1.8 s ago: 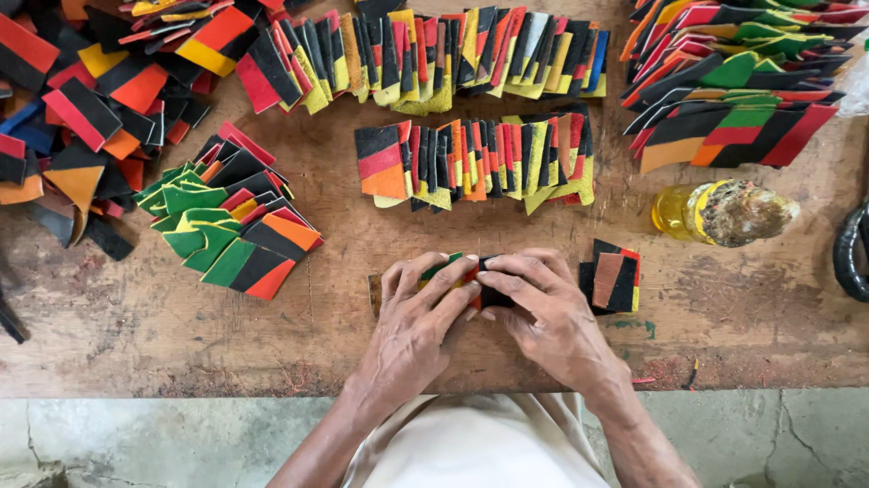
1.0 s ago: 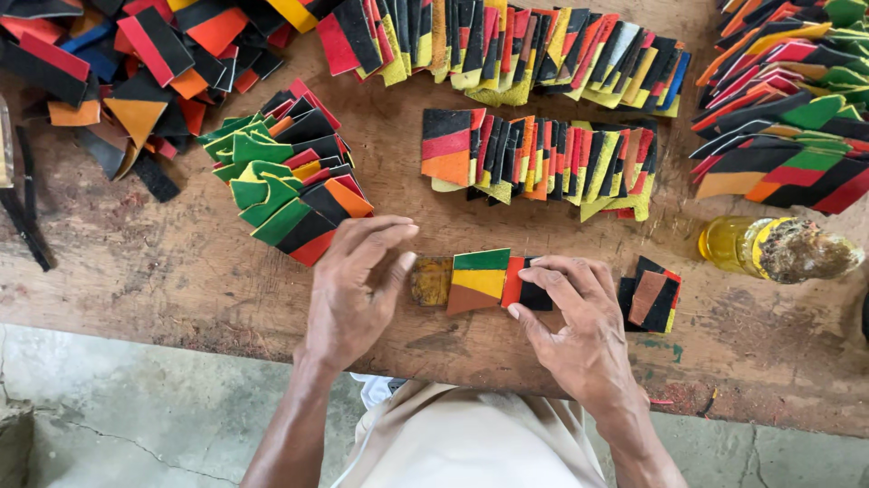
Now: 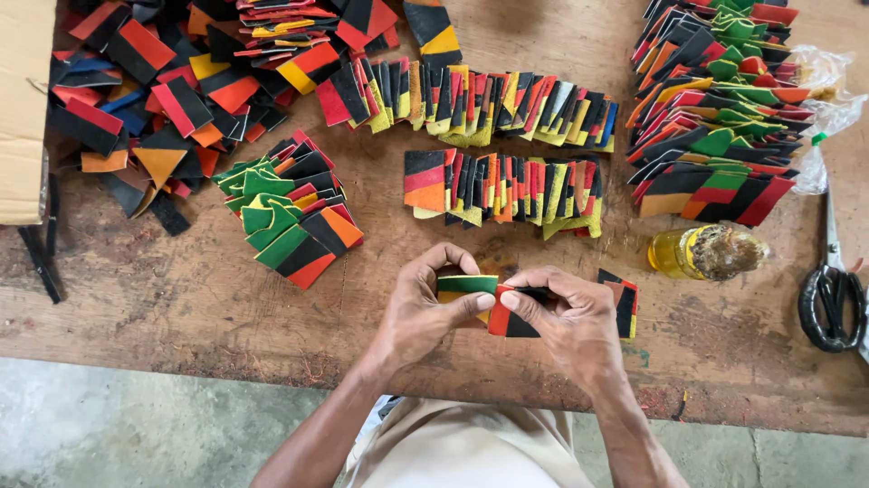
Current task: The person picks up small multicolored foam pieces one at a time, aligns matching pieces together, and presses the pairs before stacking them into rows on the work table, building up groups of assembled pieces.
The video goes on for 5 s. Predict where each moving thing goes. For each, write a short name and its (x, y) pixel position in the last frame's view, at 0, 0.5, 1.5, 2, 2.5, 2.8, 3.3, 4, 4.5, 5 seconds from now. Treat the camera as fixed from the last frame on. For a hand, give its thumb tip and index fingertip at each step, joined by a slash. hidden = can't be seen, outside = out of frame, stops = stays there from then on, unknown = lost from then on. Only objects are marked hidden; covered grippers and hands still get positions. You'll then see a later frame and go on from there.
red and black foam piece: (517, 310) (513, 311) (522, 294) (521, 300) (521, 299) (523, 298) (523, 300) (523, 295) stops
left hand: (492, 299)/(474, 274) (488, 301)/(473, 273) (492, 291)/(480, 256) (484, 304)/(483, 269) (486, 300)/(484, 266) (488, 298)/(483, 264) (489, 299)/(482, 268) (484, 303)/(480, 269) (481, 303)/(476, 261) (483, 302)/(478, 262)
right hand: (508, 300)/(508, 283) (502, 301)/(501, 287) (511, 291)/(510, 267) (509, 305)/(502, 294) (504, 303)/(504, 291) (505, 301)/(503, 292) (507, 304)/(505, 293) (507, 318)/(501, 308) (503, 315)/(500, 296) (503, 315)/(500, 292)

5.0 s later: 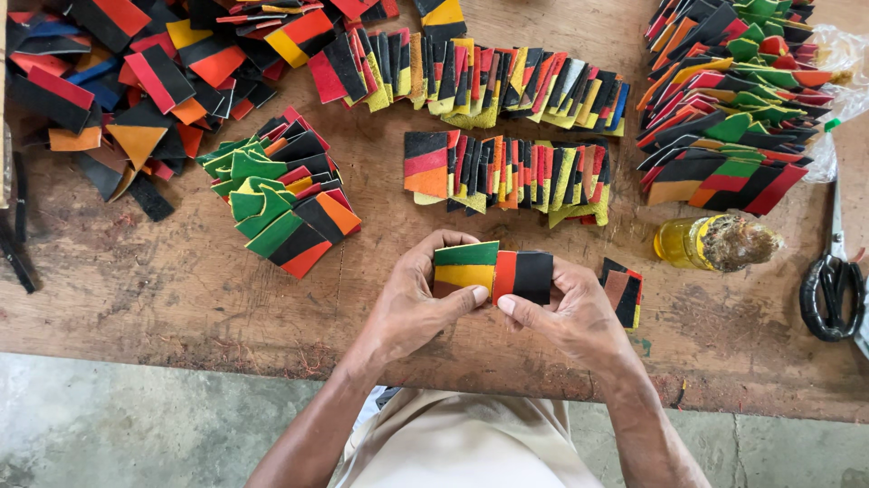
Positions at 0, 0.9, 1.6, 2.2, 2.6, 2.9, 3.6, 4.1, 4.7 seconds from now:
green, yellow and brown foam piece: (464, 270) (466, 270) (474, 263) (476, 276) (473, 275) (429, 290) (294, 254) stops
red and black foam piece: (523, 278) (522, 280) (527, 269) (531, 279) (525, 281) (479, 288) (340, 227) stops
stained yellow-brown rectangular block: hidden hidden hidden hidden hidden (451, 275) (451, 275) (472, 271) (479, 278)
left hand: (484, 292)/(480, 250) (485, 295)/(478, 245) (490, 289)/(487, 251) (491, 295)/(495, 267) (489, 287)/(497, 275) (449, 298)/(443, 274) (334, 266)/(241, 224) (472, 309)/(474, 276) (587, 298)/(606, 262)
right hand: (504, 304)/(501, 279) (497, 305)/(503, 283) (510, 294)/(503, 279) (500, 299)/(497, 285) (504, 285)/(500, 277) (486, 290)/(487, 274) (378, 238)/(366, 176) (608, 308)/(655, 269) (580, 316)/(625, 281)

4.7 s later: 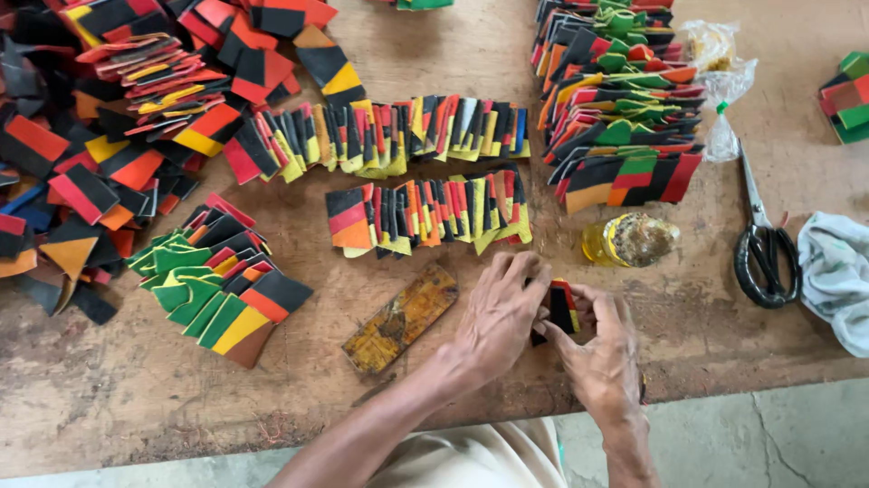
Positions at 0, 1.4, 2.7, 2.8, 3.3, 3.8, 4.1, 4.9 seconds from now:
green, red and black foam piece: hidden (460, 313) (377, 326) (369, 327) (373, 328) (371, 337) (351, 340) (347, 341)
black and brown foam piece: (551, 314) hidden (504, 294) (496, 298) (475, 337) (436, 315) stops
stained yellow-brown rectangular block: (399, 319) (399, 319) (399, 319) (399, 319) (391, 344) (374, 332) stops
left hand: (538, 311)/(547, 273) (433, 351)/(443, 297) (389, 336)/(371, 314) (382, 336)/(352, 306) (399, 369)/(380, 327) (411, 370)/(386, 331) (436, 358)/(430, 314) (434, 354)/(432, 317)
right hand: (540, 327)/(575, 286) (480, 321)/(480, 287) (507, 291)/(507, 275) (502, 298)/(495, 285) (485, 337)/(478, 314) (481, 298)/(473, 264) (490, 318)/(480, 284) (484, 326)/(474, 294)

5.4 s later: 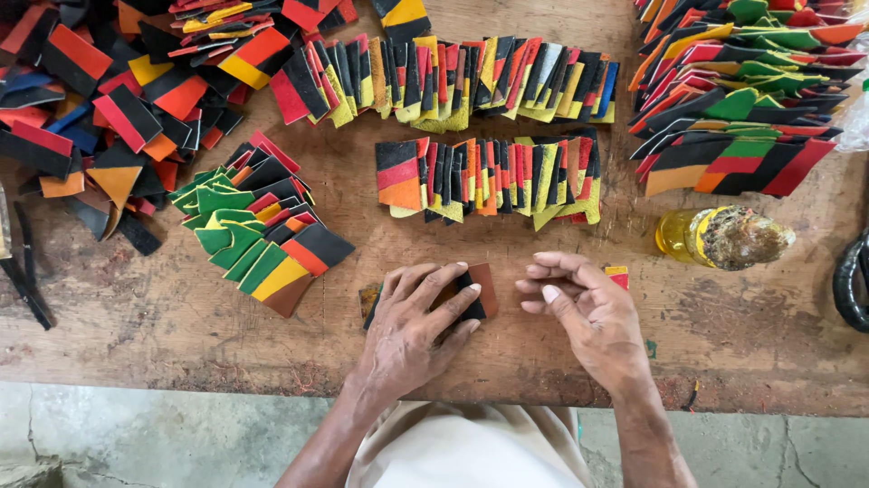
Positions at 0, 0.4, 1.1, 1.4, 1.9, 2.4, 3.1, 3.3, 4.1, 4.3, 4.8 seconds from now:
green, red and black foam piece: (382, 304) (383, 303) (402, 304) (410, 304) (423, 305) (439, 300) stops
left hand: (472, 326)/(475, 288) (474, 326)/(475, 288) (456, 340)/(444, 266) (449, 336)/(439, 262) (433, 342)/(431, 295) (448, 336)/(443, 284) (453, 340)/(443, 286) (458, 355)/(440, 271) (444, 336)/(436, 286) (444, 337)/(436, 287) (443, 343)/(437, 288)
right hand: (547, 290)/(540, 256) (545, 291)/(536, 260) (498, 323)/(485, 277) (483, 322)/(473, 287) stops

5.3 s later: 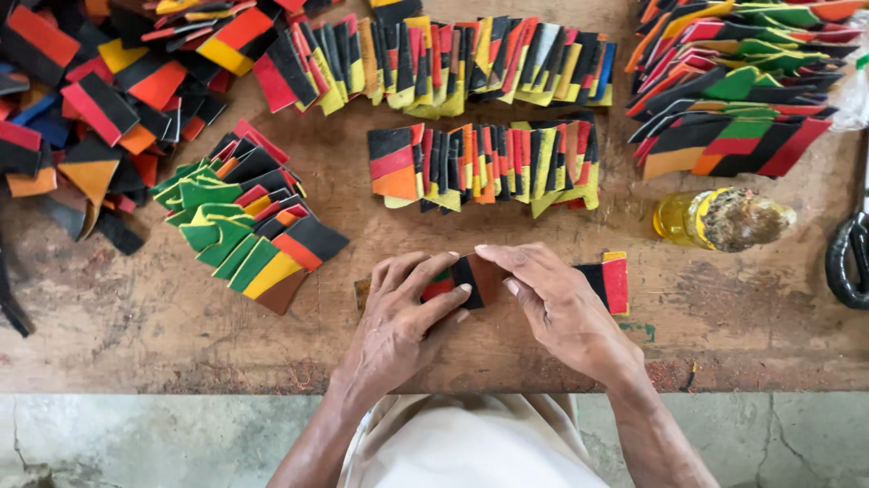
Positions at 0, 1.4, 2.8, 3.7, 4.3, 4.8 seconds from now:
left hand: (461, 318)/(463, 291) (438, 329)/(435, 284) (422, 341)/(392, 247) (444, 327)/(431, 258) (450, 335)/(437, 266) (440, 317)/(409, 250)
right hand: (515, 286)/(485, 246) (481, 309)/(471, 272) (483, 307)/(471, 267) (486, 306)/(474, 266) (484, 305)/(473, 265) (487, 305)/(486, 250)

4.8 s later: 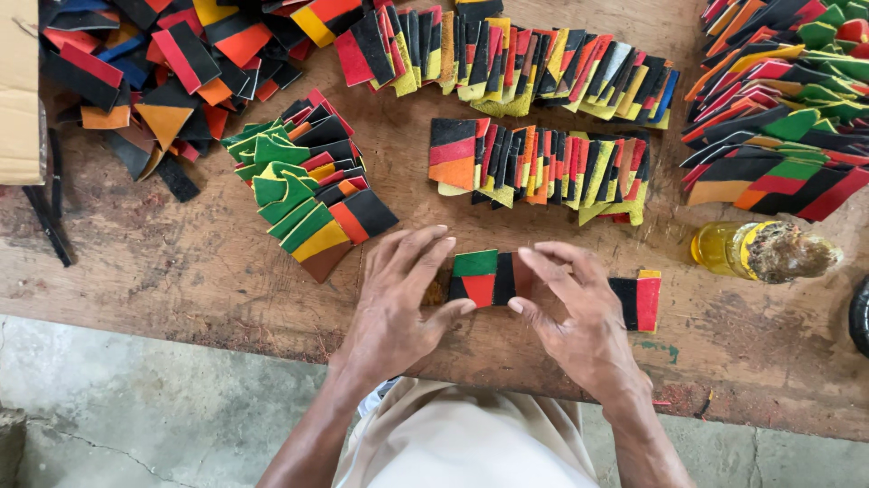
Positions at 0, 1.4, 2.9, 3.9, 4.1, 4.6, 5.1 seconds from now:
green, red and black foam piece: (472, 279) (478, 260) (482, 271) (483, 271) (485, 272) (482, 285) (498, 256)
black and brown foam piece: (515, 278) (527, 265) (531, 272) (533, 273) (533, 274) (528, 285) (551, 260)
left hand: (468, 310)/(449, 240) (494, 287)/(488, 241) (503, 273)/(509, 236) (505, 262)/(504, 231) (502, 258)/(506, 242) (500, 265)/(502, 250) (509, 283)/(508, 249)
right hand: (514, 306)/(523, 252) (510, 295)/(505, 261) (527, 261)/(524, 246) (524, 258)/(523, 241) (525, 259)/(519, 244) (512, 257)/(511, 248) (530, 282)/(526, 255)

